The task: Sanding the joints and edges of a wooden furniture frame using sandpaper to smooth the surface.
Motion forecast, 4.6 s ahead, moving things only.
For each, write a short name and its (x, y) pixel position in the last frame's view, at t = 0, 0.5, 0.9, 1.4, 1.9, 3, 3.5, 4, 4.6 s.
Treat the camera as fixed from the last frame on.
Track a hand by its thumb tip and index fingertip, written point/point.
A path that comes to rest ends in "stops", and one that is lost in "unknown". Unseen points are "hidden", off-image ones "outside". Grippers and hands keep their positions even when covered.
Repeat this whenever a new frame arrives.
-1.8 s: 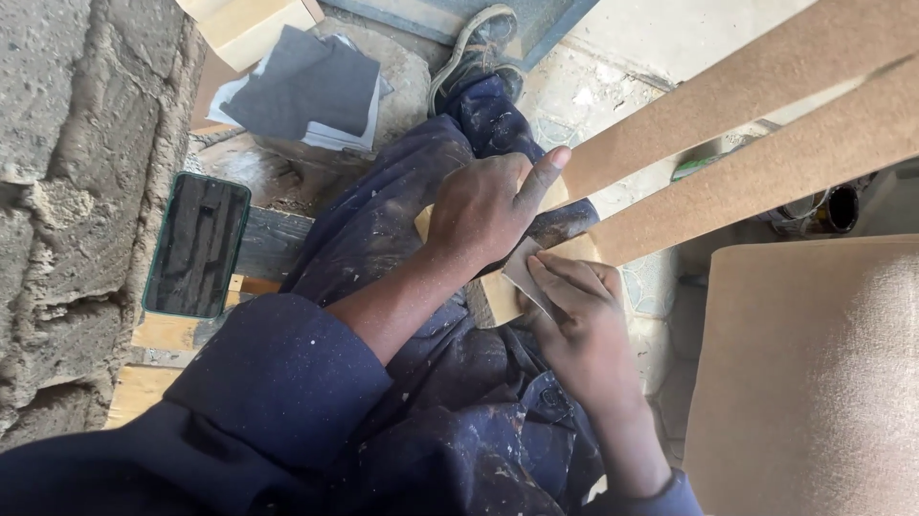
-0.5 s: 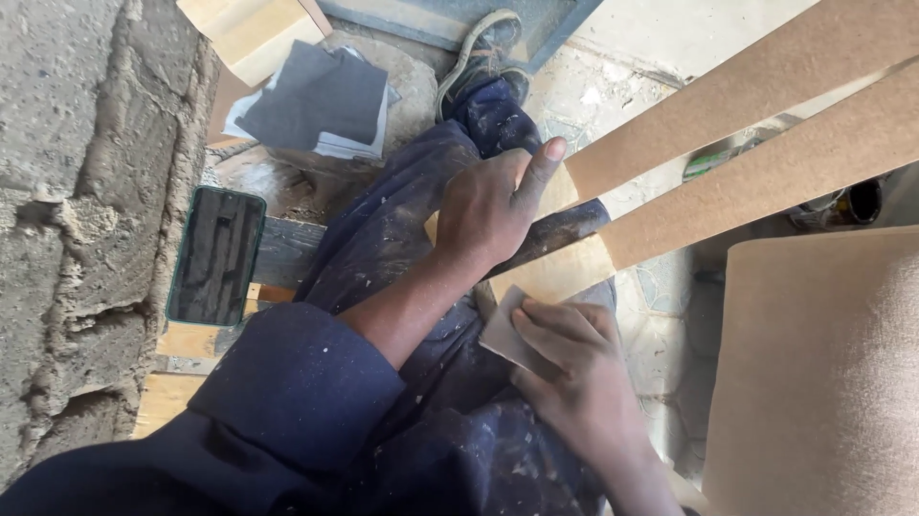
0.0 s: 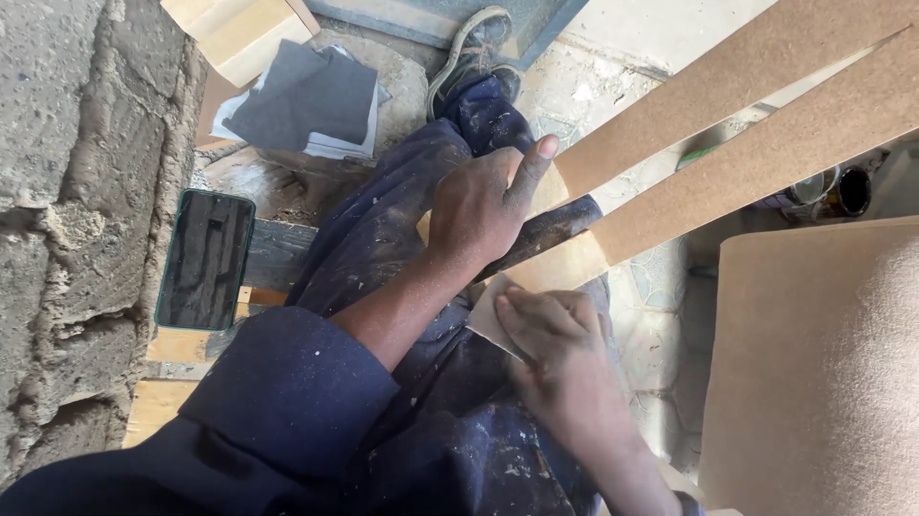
small grey piece of sandpaper: (498, 315) (565, 267) (528, 302) (558, 291) (510, 337) (537, 296) (562, 260) (551, 261) (550, 264)
left hand: (547, 142)/(522, 201) (545, 156)/(508, 207) (554, 158)/(508, 211) (554, 159)/(511, 210) (554, 158)/(509, 208) (554, 174)/(528, 181) (547, 187)/(531, 191) stops
right hand: (509, 350)/(495, 309) (555, 294)/(555, 266) (520, 326)/(523, 285) (547, 319)/(544, 284) (533, 380)/(505, 325) (538, 326)/(536, 296) (541, 281)/(557, 254) (545, 295)/(551, 259) (523, 295)/(557, 238)

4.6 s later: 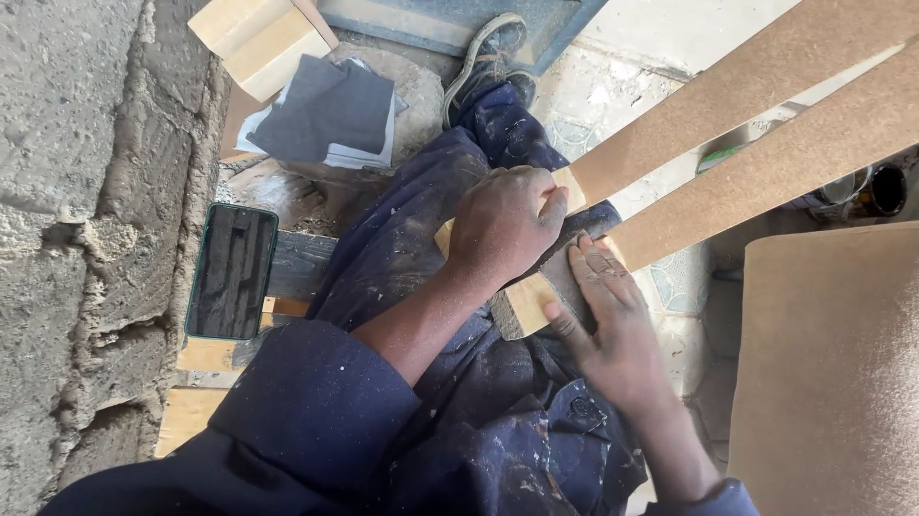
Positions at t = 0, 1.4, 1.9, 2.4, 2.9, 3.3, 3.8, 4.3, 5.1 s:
small grey piece of sandpaper: (566, 274) (572, 270) (552, 301) (532, 321) (596, 281) (582, 288) (570, 270) (534, 311) (601, 276)
left hand: (562, 195)/(549, 198) (558, 197)/(544, 207) (553, 198)/(540, 200) (538, 213)/(528, 198) (537, 220)/(532, 192) (537, 225)/(533, 183) (556, 203)/(533, 193) (556, 200)/(534, 206) (563, 235)/(578, 243)
right hand: (538, 305)/(572, 248) (553, 302)/(573, 247) (535, 340)/(539, 281) (561, 368)/(521, 303) (607, 311)/(585, 264) (583, 333)/(550, 287) (593, 305)/(542, 261) (560, 331)/(522, 289) (603, 321)/(597, 260)

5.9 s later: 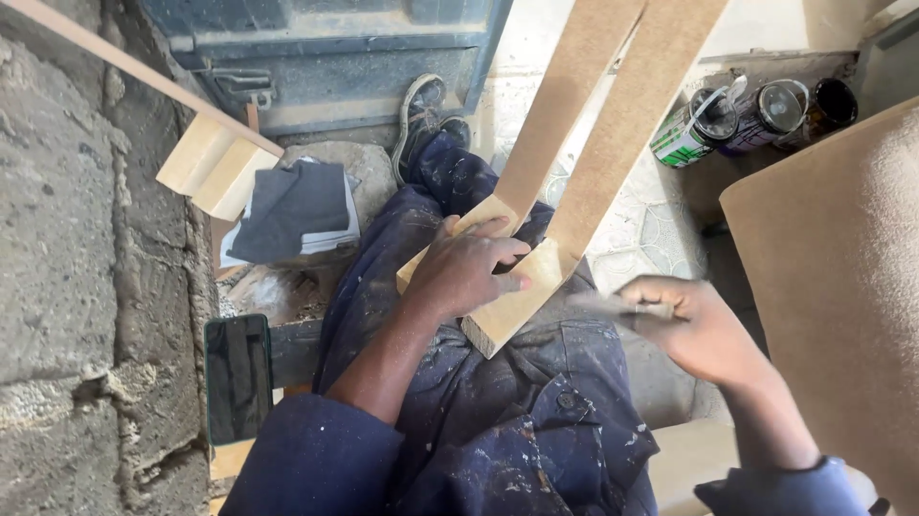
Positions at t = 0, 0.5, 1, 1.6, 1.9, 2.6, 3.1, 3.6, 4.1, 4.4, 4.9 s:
wooden frame with two long slats and block ends: (603, 165) (585, 165) (589, 166) (581, 165) (584, 162) (591, 166) (586, 173) stops
small grey piece of sandpaper: (600, 304) (552, 363) (592, 331) (577, 320) (553, 302) (536, 285) (507, 326) (528, 296) (542, 281) (535, 303) (505, 341)
left hand: (515, 279)/(524, 258) (509, 269)/(514, 256) (515, 279)/(512, 253) (512, 269)/(513, 256) (507, 262)/(512, 258) (501, 266)/(513, 261) (499, 265)/(514, 262) (495, 268)/(511, 266) stops
right hand: (637, 325)/(614, 313) (586, 380)/(549, 368) (592, 324)/(576, 306) (559, 353)/(568, 306) (532, 332)/(544, 281) (523, 329)/(536, 277) (510, 370)/(498, 306) (526, 346)/(529, 285) (538, 324)/(545, 279) (535, 345)/(523, 295) (513, 381)/(501, 327)

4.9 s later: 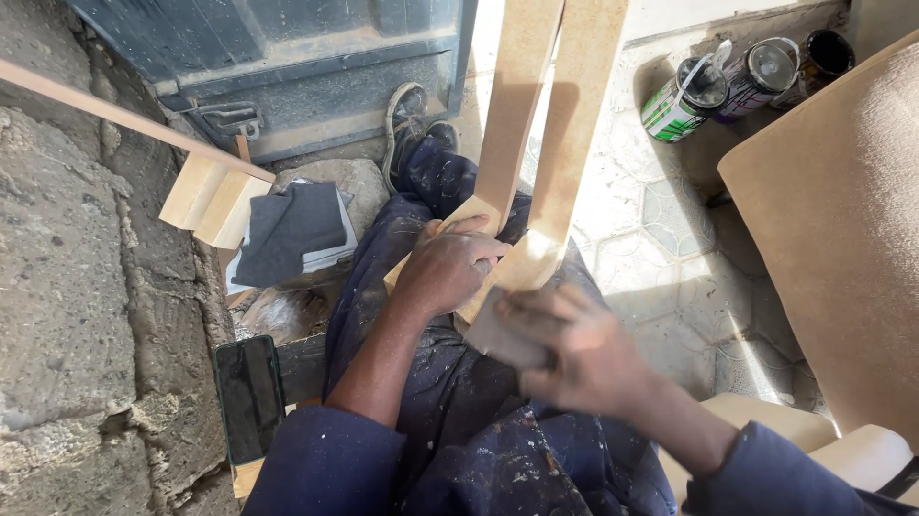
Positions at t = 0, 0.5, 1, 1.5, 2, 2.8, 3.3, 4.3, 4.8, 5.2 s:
wooden frame with two long slats and block ends: (563, 158) (559, 157) (565, 159) (567, 160) (561, 159) (557, 158) (558, 148) (555, 140) (551, 139) (554, 146)
small grey piece of sandpaper: (507, 330) (538, 275) (519, 300) (526, 279) (529, 265) (502, 302) (522, 267) (509, 254) (504, 279) (481, 312)
left hand: (486, 260)/(504, 256) (493, 254)/(505, 251) (483, 248)/(507, 254) (498, 228)/(505, 248) (502, 213)/(493, 259) (498, 215)/(490, 257) (490, 211)/(493, 259) (488, 211)/(485, 264) (474, 202)/(493, 226) (457, 195)/(464, 217)
right hand: (519, 367)/(501, 317) (530, 316)/(539, 254) (529, 342)/(519, 306) (524, 324)/(520, 279) (532, 303)/(530, 259) (519, 347)/(502, 283) (528, 298)/(519, 264) (495, 276)/(502, 253) (498, 312)/(497, 277) (485, 353)/(476, 307)

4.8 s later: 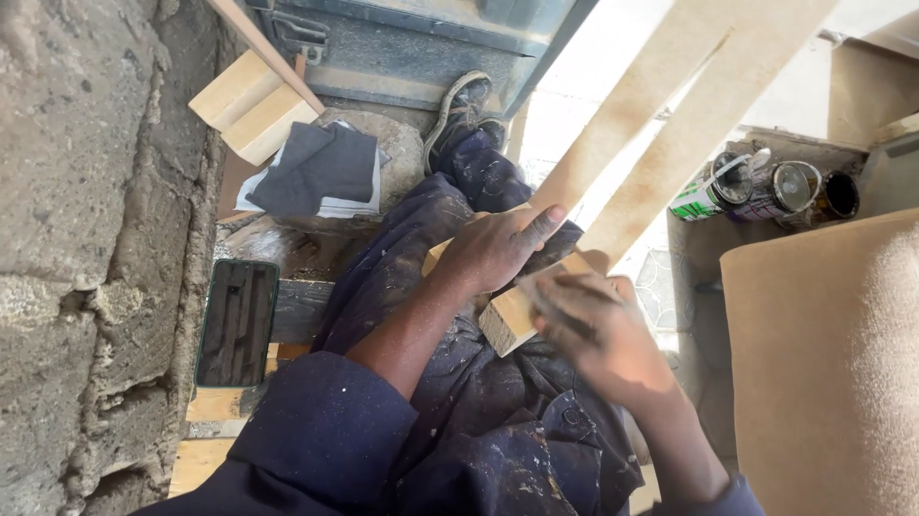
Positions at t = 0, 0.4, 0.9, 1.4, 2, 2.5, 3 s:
wooden frame with two long slats and block ends: (649, 179) (644, 187) (640, 191) (638, 185) (632, 189) (633, 192) (629, 185)
small grey piece of sandpaper: (546, 294) (516, 319) (516, 328) (560, 297) (550, 288) (539, 281) (539, 284)
left hand: (557, 209)/(542, 239) (531, 195)/(517, 219) (539, 203)/(524, 257) (548, 208)/(525, 264) (541, 199)/(531, 254) (537, 192)/(530, 260) (528, 189)/(526, 254)
right hand: (531, 324)/(536, 289) (509, 361)/(509, 311) (515, 380)/(511, 326) (552, 309)/(564, 296) (531, 306)/(554, 270) (519, 296)/(546, 260) (515, 300)/(539, 260)

